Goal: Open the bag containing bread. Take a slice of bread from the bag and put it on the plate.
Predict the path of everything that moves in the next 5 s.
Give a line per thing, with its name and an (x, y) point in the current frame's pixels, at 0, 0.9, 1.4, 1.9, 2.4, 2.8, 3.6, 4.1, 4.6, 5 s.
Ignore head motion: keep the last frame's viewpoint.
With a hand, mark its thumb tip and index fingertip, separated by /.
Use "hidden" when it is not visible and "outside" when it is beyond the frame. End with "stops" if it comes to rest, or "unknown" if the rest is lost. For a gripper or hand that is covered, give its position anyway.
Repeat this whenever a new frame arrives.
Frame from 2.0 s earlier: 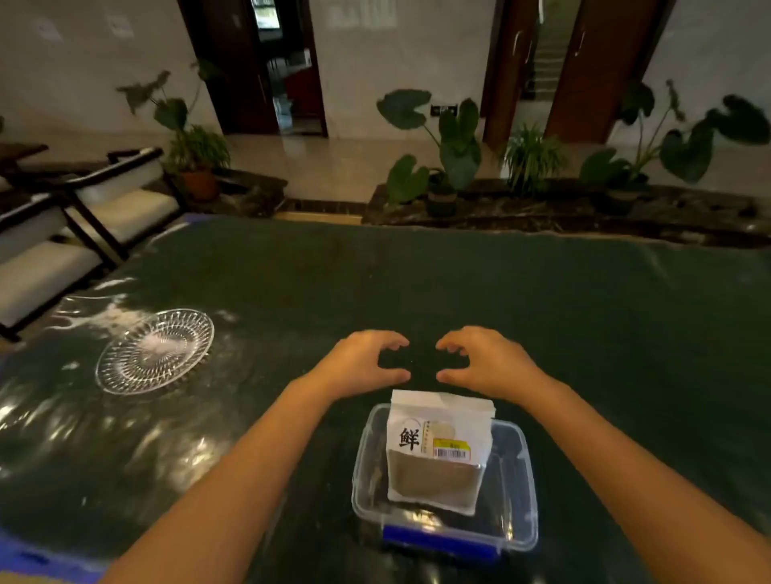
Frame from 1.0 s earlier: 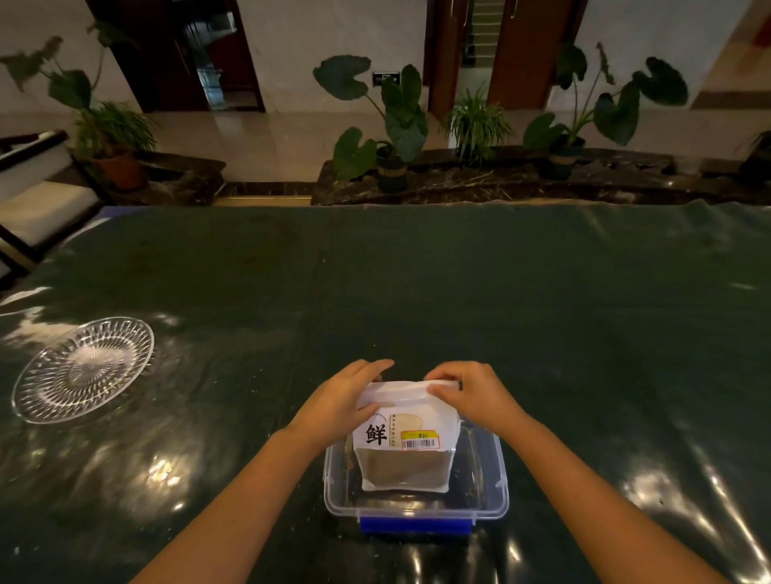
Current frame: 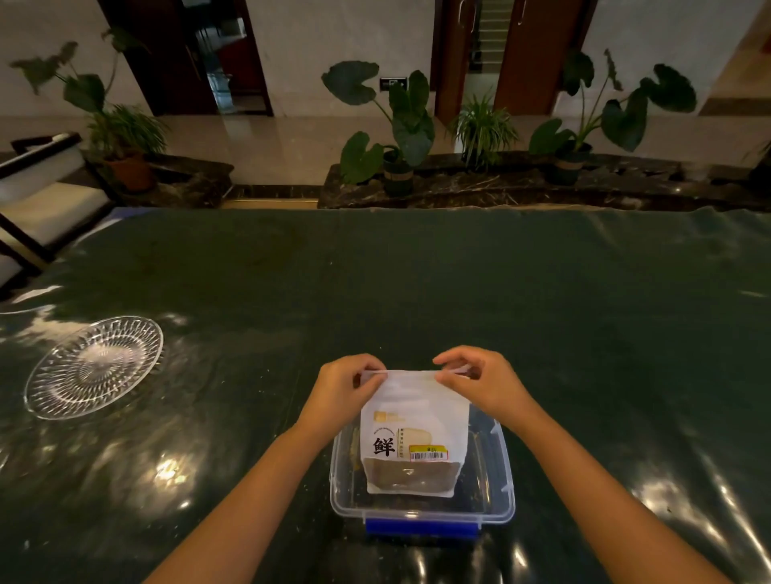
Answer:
pair of bread slices: hidden (428, 415) (428, 415) (428, 415) (428, 415) (428, 415) (395, 413) (396, 399) (458, 346) (470, 291)
left hand: (385, 377)/(390, 376) (394, 471)/(403, 445) (406, 489)/(416, 463) (435, 386)/(396, 380) (393, 383)/(380, 399) (376, 401)/(372, 422) (370, 415)/(372, 415) (370, 393)/(372, 395) (421, 375)/(422, 311) (392, 289)/(394, 271)
right hand: (434, 374)/(432, 363) (436, 338)/(432, 341) (427, 411)/(425, 410) (457, 438)/(452, 411) (454, 451)/(444, 397) (425, 435)/(420, 415) (402, 402)/(407, 408) (421, 400)/(424, 392) (464, 341)/(449, 330) (453, 293)/(455, 247)

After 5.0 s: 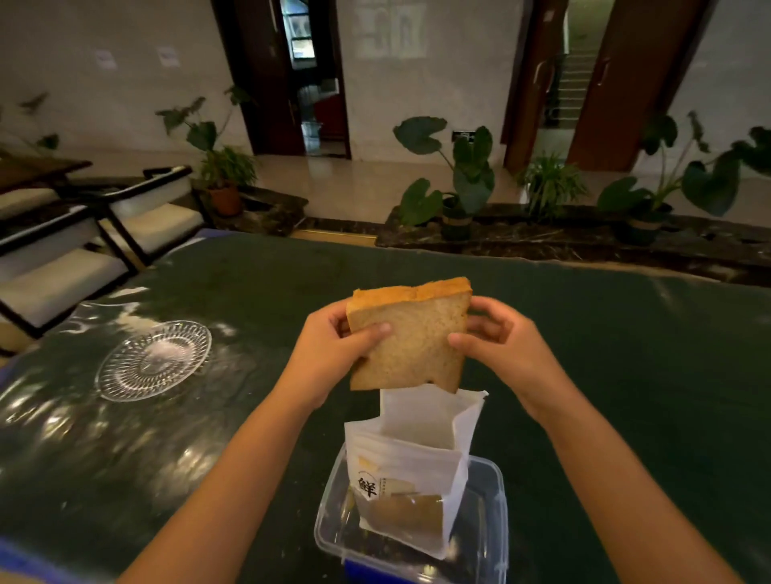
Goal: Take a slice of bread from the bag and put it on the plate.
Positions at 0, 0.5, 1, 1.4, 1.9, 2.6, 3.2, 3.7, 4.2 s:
pair of bread slices: (408, 336) (206, 355) outside outside (96, 308) (162, 316) (163, 316) (157, 325) (165, 336)
left hand: (388, 328)/(389, 311) (220, 357)/(218, 318) outside (21, 339)/outside (108, 325)/(107, 299) (164, 328)/(174, 313) (165, 323)/(167, 321) (152, 336)/(157, 329) (155, 340)/(163, 331)
right hand: (444, 339)/(453, 296) (293, 331)/(298, 300) (54, 352)/(69, 324) (85, 325)/(95, 304) (155, 321)/(168, 310) (198, 328)/(210, 323) (194, 327)/(202, 324) (179, 339)/(186, 333) (183, 346)/(192, 338)

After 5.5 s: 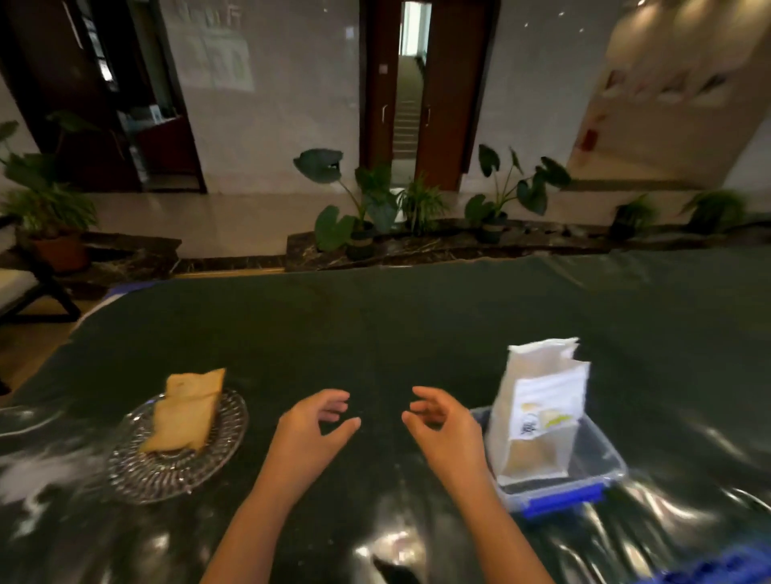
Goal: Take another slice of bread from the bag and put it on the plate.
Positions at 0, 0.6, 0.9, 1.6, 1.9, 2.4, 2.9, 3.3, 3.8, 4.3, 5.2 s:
pair of bread slices: hidden hidden hidden hidden (564, 400) (564, 400) (513, 430) (517, 430) (526, 424) (558, 383) (580, 318)
left hand: (365, 420)/(357, 393) (530, 376)/(524, 356) (557, 358)/(546, 345) (516, 368)/(513, 374) (512, 377)/(520, 382) (534, 391)/(543, 397) (531, 398)/(545, 399) (532, 405)/(542, 405) (529, 401)/(539, 402) (525, 381)/(529, 382) (563, 311)/(567, 296)
right hand: (407, 418)/(414, 392) (565, 387)/(567, 363) (596, 361)/(595, 336) (584, 375)/(560, 373) (612, 387)/(588, 380) (590, 394)/(575, 398) (517, 419)/(516, 413) (508, 405)/(513, 410) (536, 419)/(525, 415) (567, 367)/(556, 366) (599, 294)/(582, 276)

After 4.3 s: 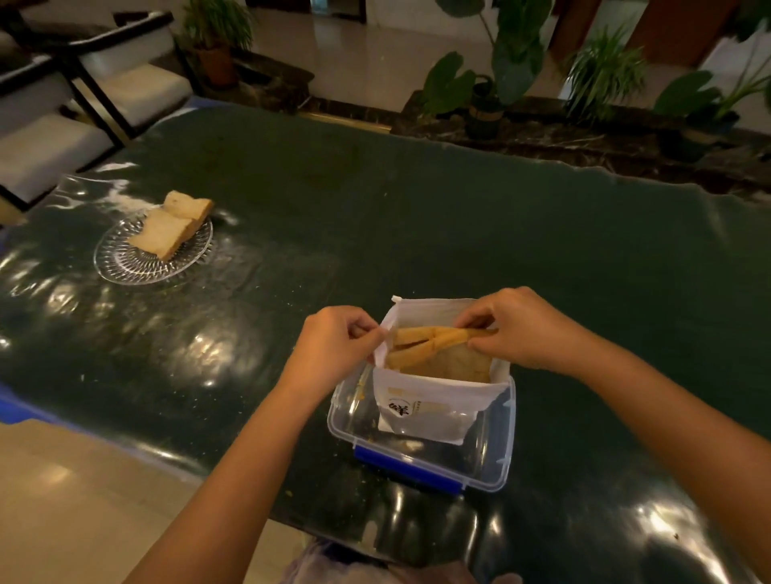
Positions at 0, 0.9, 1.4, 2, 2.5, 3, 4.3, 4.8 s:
pair of bread slices: (440, 355) (489, 281) (333, 260) (28, 296) (77, 258) (111, 233) (143, 247) (132, 258)
left hand: (386, 331)/(387, 335) (456, 257)/(468, 236) (286, 233)/(291, 220) outside (30, 276)/(30, 234) (72, 238)/(79, 207) (121, 233)/(124, 228) (110, 248)/(115, 244)
right hand: (457, 342)/(445, 334) (539, 253)/(535, 212) (378, 250)/(382, 217) (69, 275)/(72, 252) (99, 240)/(104, 227) (130, 226)/(142, 221) (158, 243)/(162, 241) (137, 262)/(149, 254)

